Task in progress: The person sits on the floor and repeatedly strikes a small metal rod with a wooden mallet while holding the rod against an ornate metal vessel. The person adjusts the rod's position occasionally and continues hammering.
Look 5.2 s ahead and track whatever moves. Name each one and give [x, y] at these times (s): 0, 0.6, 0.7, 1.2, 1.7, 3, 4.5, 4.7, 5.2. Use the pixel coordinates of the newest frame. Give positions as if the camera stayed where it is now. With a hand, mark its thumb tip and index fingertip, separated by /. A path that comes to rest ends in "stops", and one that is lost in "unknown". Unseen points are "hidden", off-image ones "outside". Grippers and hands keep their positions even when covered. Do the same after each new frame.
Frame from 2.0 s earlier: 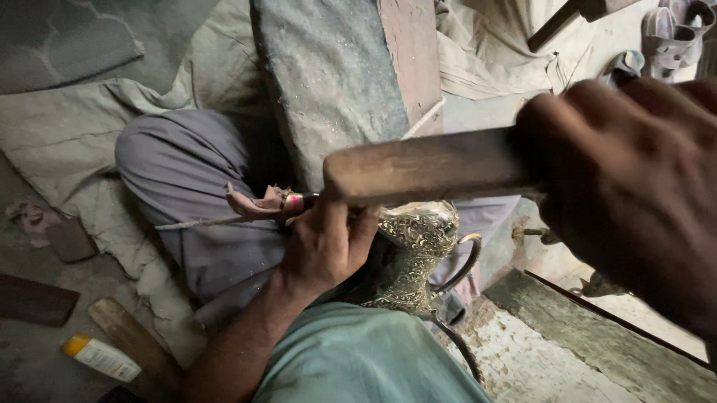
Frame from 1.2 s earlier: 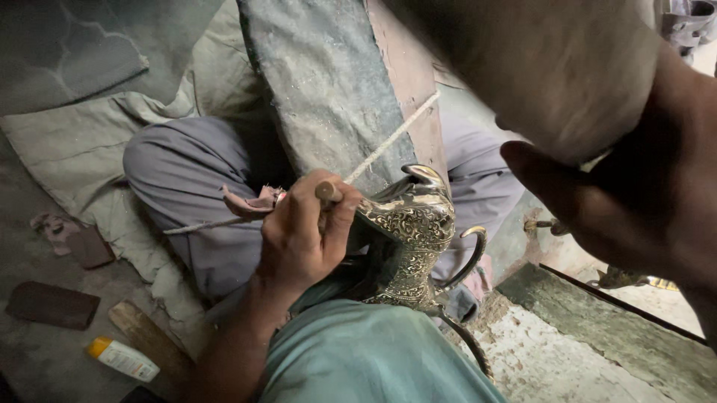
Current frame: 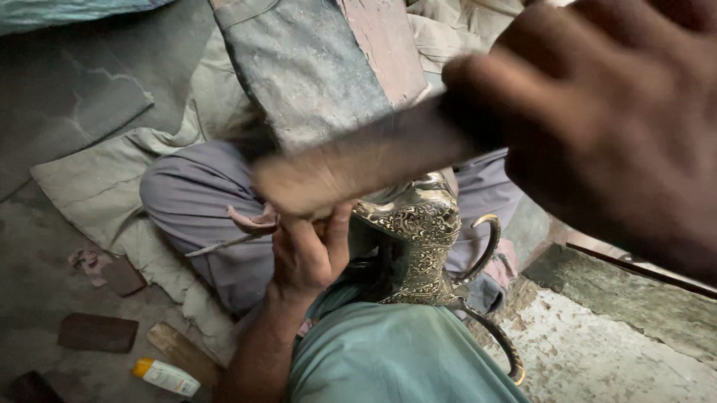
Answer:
wooden mallet stick: [431, 134] [415, 135] [438, 141] [550, 131] [553, 204] [509, 246] [481, 252] [464, 250] [479, 239]
small metal rod: hidden hidden hidden [186, 243] [390, 188] [389, 209] [396, 214] [405, 217] [381, 207]
left hand: [343, 210]/[316, 191] [344, 210]/[322, 202] [340, 214]/[319, 203] [221, 240]/[185, 229] [385, 215]/[392, 172] [355, 220]/[392, 201] [365, 217]/[403, 212] [373, 216]/[407, 205] [361, 227]/[378, 197]
right hand: [513, 110]/[477, 92] [482, 126]/[466, 77] [498, 134]/[482, 97] [522, 192]/[552, 160] [512, 260]/[545, 226] [488, 281]/[501, 235] [493, 281]/[510, 246] [485, 282]/[494, 245] [500, 264]/[498, 223]

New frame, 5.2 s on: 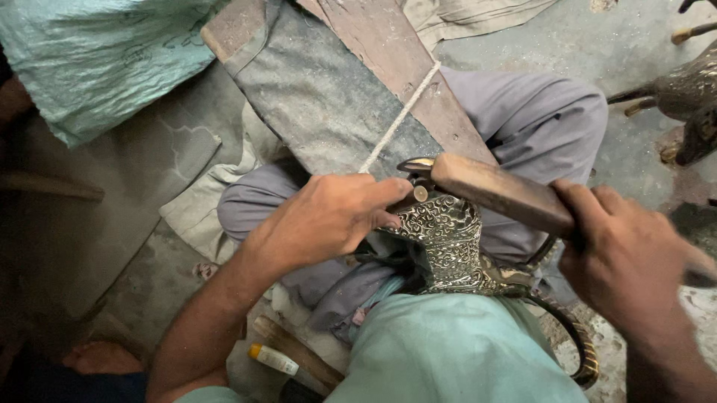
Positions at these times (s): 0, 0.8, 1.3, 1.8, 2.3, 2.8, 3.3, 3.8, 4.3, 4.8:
wooden mallet stick: [549, 213] [522, 225] [571, 220] [541, 198] [545, 146] [403, 209] [406, 191] [431, 176] [650, 157] [581, 148]
small metal rod: [409, 199] [406, 210] [406, 208] [408, 196] [328, 221] hidden hidden hidden [303, 246] [344, 208]
left hand: [392, 222]/[404, 190] [383, 226]/[401, 201] [384, 227]/[404, 201] [386, 212]/[421, 190] [353, 214]/[328, 207] [360, 210]/[347, 217] [397, 218]/[377, 205] [390, 218]/[371, 201] [335, 236]/[310, 233] [370, 213]/[349, 196]
right hand: [580, 239]/[570, 191] [545, 251]/[567, 207] [543, 251]/[567, 208] [559, 238]/[571, 195] [577, 159]/[578, 123] [434, 174]/[398, 145] [461, 162]/[407, 115] [462, 155]/[427, 129] [609, 196]/[640, 169] [548, 191]/[592, 173]

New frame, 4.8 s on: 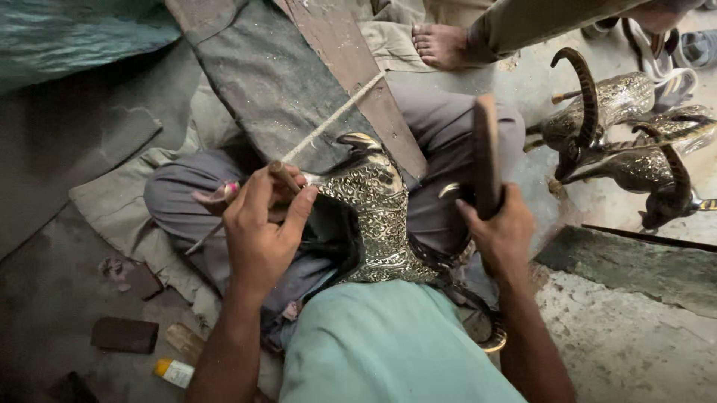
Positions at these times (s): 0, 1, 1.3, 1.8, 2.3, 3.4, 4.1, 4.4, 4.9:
wooden mallet stick: [487, 168] [439, 110] [459, 132] [462, 185] [457, 187] [690, 13] [497, 132] [465, 161] [482, 157]
small metal rod: [287, 180] [297, 154] [329, 179] hidden hidden [335, 175] [353, 160] [346, 174] [243, 166]
engraved metal ibex figurine: [379, 224] [362, 208] [362, 215] stops
left hand: [311, 187]/[293, 170] [318, 170]/[300, 136] [335, 191]/[329, 159] [323, 198]/[333, 179] [317, 199]/[330, 180] [331, 188]/[340, 158] [344, 180]/[352, 146] [339, 180]/[354, 150] [281, 165]/[251, 150]
right hand: [463, 202]/[496, 190] [441, 156]/[457, 123] [472, 168]/[487, 126] [479, 176]/[487, 143] [481, 188]/[484, 152] [615, 90]/outside [488, 158]/[517, 124] [475, 168]/[489, 133] [479, 189]/[495, 159]

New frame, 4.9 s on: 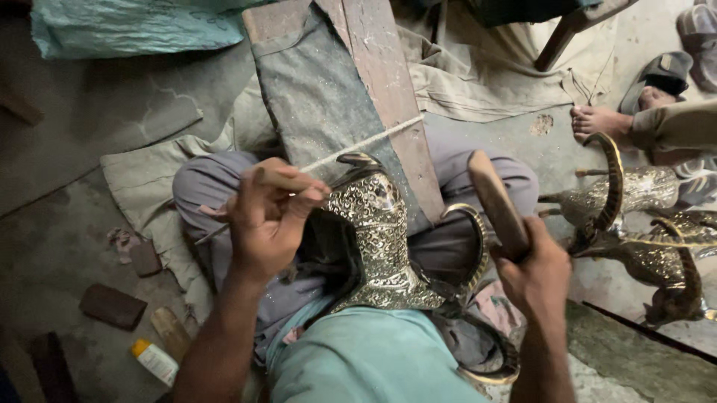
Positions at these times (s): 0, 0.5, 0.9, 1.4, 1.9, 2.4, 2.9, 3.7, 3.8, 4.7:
wooden mallet stick: [504, 218] [509, 218] [498, 237] [483, 171] [482, 156] [494, 187] [528, 157] [497, 131] [502, 126] [508, 132]
small metal rod: [285, 182] [318, 160] [294, 133] [306, 148] [320, 165] [337, 185] [392, 185] [459, 202] [448, 198] [357, 160]
left hand: [319, 189]/[296, 170] [336, 169]/[323, 155] [310, 147]/[289, 133] [463, 261]/[506, 244] [432, 265]/[438, 215] [363, 201]/[351, 177] [403, 200]/[395, 169] [463, 218]/[471, 183] [510, 264]/[543, 196] [379, 179]/[364, 146]
right hand: [496, 249]/[517, 223] [484, 252]/[504, 239] [476, 253]/[490, 244] [480, 207]/[500, 176] [475, 191]/[497, 163] [469, 210]/[484, 194] [491, 206]/[514, 172] [535, 168]/[540, 118] [533, 146]/[535, 106] [510, 181]/[534, 136]

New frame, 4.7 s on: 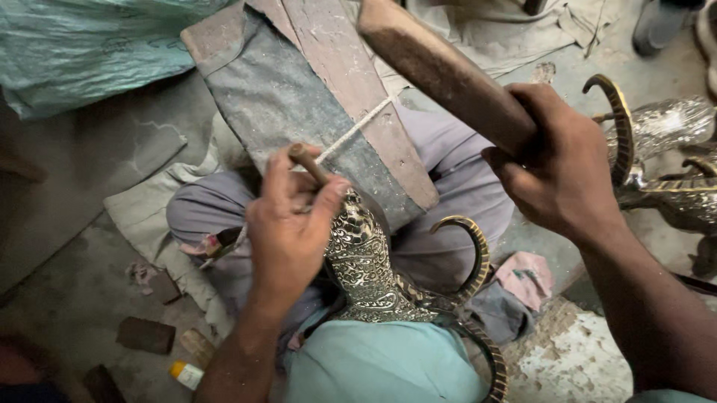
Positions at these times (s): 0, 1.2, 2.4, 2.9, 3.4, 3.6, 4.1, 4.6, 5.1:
wooden mallet stick: [476, 98] [458, 128] [406, 102] [458, 137] [382, 134] [408, 113] [470, 134] [476, 113] [441, 140]
small metal rod: [310, 166] [342, 183] [335, 176] [338, 187] [347, 195] [348, 186] [339, 181] [364, 190] [363, 189]
left hand: [338, 180]/[316, 149] [365, 189]/[342, 181] [357, 189]/[336, 170] [359, 192]/[341, 184] [368, 201]/[346, 187] [369, 195]/[346, 176] [366, 189]/[349, 176] [384, 205]/[370, 178] [380, 202]/[366, 175]
right hand: [489, 153]/[507, 97] [490, 133]/[473, 93] [476, 135]/[471, 98] [481, 134]/[480, 106] [484, 158]/[475, 118] [485, 143]/[484, 99] [518, 154]/[514, 115] [483, 174]/[488, 122] [484, 167]/[480, 129]

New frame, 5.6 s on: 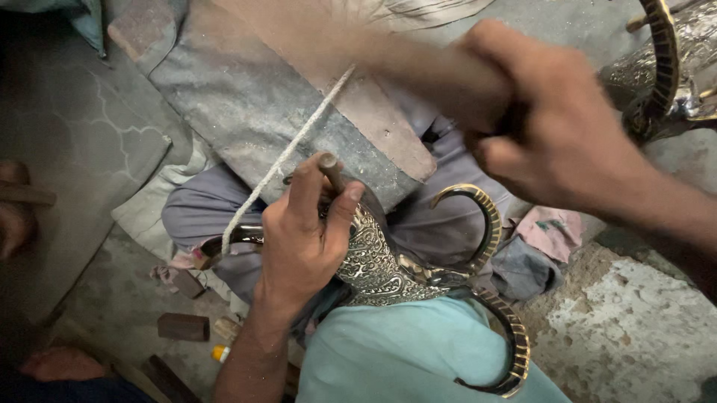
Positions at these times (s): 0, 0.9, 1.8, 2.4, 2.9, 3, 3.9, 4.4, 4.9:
wooden mallet stick: [420, 67] [417, 75] [475, 67] [487, 118] [509, 98] [495, 113] [507, 54] [459, 104] [440, 129]
small metal rod: [334, 174] [337, 177] [360, 156] [378, 156] [358, 175] [364, 177] [360, 174] [359, 174] [365, 185]
left hand: [357, 187]/[337, 157] [357, 190]/[335, 158] [372, 180]/[355, 156] [386, 180]/[370, 152] [374, 197]/[360, 164] [376, 198]/[364, 170] [370, 196]/[360, 166] [371, 194]/[363, 163] [377, 199]/[363, 178]
right hand: [468, 134]/[455, 77] [492, 137]/[475, 86] [500, 125]/[493, 73] [528, 145]/[516, 102] [513, 166]/[539, 105] [515, 159]/[526, 96] [492, 150]/[495, 93] [493, 142]/[481, 106] [504, 156]/[489, 101]

